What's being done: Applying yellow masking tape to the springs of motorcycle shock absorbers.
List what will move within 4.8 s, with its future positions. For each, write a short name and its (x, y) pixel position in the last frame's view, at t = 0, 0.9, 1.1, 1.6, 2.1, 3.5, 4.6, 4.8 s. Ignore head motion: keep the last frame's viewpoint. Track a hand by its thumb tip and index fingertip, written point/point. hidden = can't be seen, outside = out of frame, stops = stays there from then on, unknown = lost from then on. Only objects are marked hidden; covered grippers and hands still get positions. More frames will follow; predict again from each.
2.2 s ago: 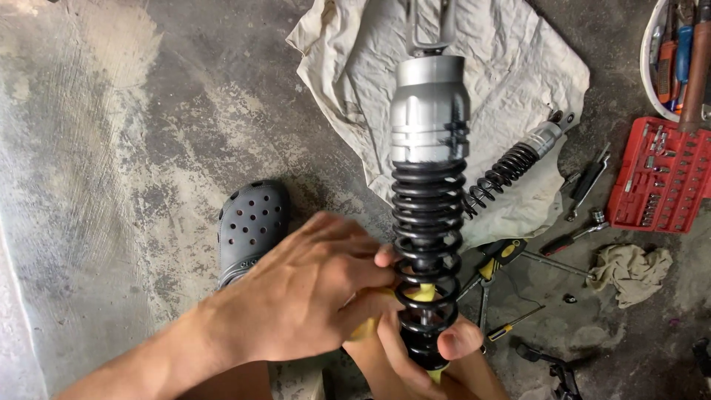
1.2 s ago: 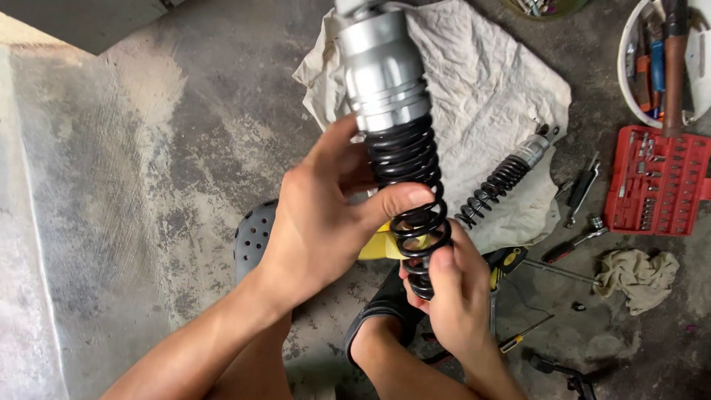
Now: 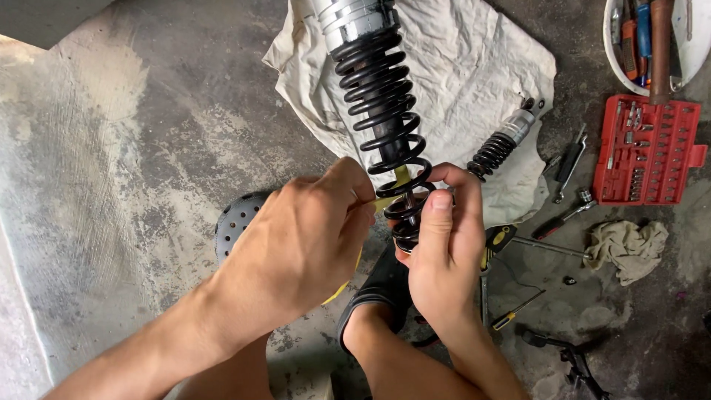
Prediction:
black and silver spring shock absorber: (375, 100) (372, 115) (376, 118) (357, 119) (383, 131) (352, 164) (391, 227) (396, 217)
roll of yellow masking tape: (336, 280) (328, 255) (314, 267) (302, 262) (302, 254) (267, 303) hidden hidden
left hand: (361, 212)/(363, 202) (360, 208)/(356, 209) (364, 210)/(367, 223) (354, 216)/(355, 223) (360, 220)/(363, 231) (333, 262)/(327, 273) (306, 325)/(306, 320) (314, 265)/(302, 252)
right hand: (439, 193)/(427, 179) (429, 189)/(393, 183) (431, 194)/(390, 182) (419, 194)/(386, 182) (437, 203)/(372, 217) (365, 237)/(337, 224) (360, 240)/(369, 213) (369, 220)/(372, 204)

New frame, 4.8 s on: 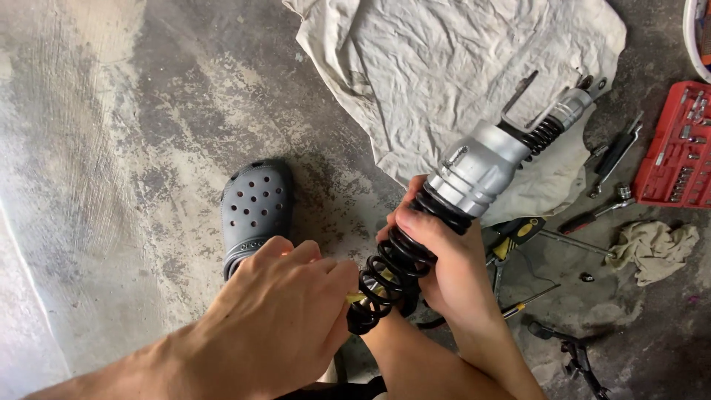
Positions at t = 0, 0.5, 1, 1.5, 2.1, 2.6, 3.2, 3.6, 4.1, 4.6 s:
black and silver spring shock absorber: (439, 213) (424, 222) (440, 228) (440, 220) (414, 203) (401, 208) (399, 210) (400, 220) (408, 229) (433, 231)
roll of yellow masking tape: hidden hidden hidden hidden (307, 326) (307, 337) (299, 330) (292, 342) (288, 338) (273, 366)
left hand: (360, 284)/(343, 264) (353, 316)/(324, 333) (367, 346)/(338, 358) (361, 342)/(333, 354) (333, 327)/(320, 332) (330, 342)/(332, 338) (328, 326)/(330, 319) (344, 314)/(323, 317) (362, 291)/(318, 309) (382, 304)/(337, 321)
right hand: (407, 215)/(410, 194) (412, 213)/(398, 203) (448, 234)/(416, 216) (458, 226)/(416, 207) (411, 216)/(399, 177) (410, 222)/(385, 179) (416, 200)/(385, 193) (396, 211)/(390, 198) (412, 209)/(392, 195) (459, 222)/(406, 198)

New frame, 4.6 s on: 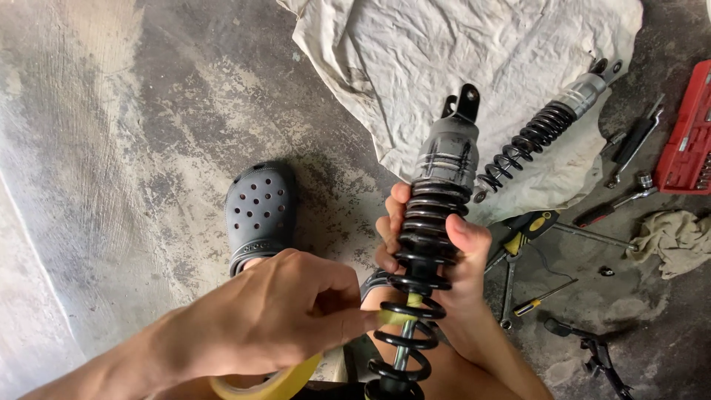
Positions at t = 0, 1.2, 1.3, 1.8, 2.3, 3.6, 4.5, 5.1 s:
black and silver spring shock absorber: (430, 233) (425, 230) (429, 218) (451, 182) (443, 170) (354, 46) (391, 127) (475, 102)
roll of yellow masking tape: (264, 376) (352, 279) (353, 267) (355, 215) (387, 176) (388, 242) (372, 287) (319, 220)
left hand: (376, 311)/(332, 328) (375, 257)/(376, 260) (381, 249)/(386, 243) (355, 268)/(384, 248) (379, 236)/(370, 200) (257, 194)/(264, 168) (308, 246)/(308, 196) (284, 258)/(292, 220)
right hand: (456, 225)/(403, 199) (439, 192)/(416, 193) (449, 186)/(430, 195) (433, 174)/(435, 170) (430, 155)/(420, 167) (371, 282)/(395, 273) (373, 342)/(371, 327) (340, 248)/(319, 220)

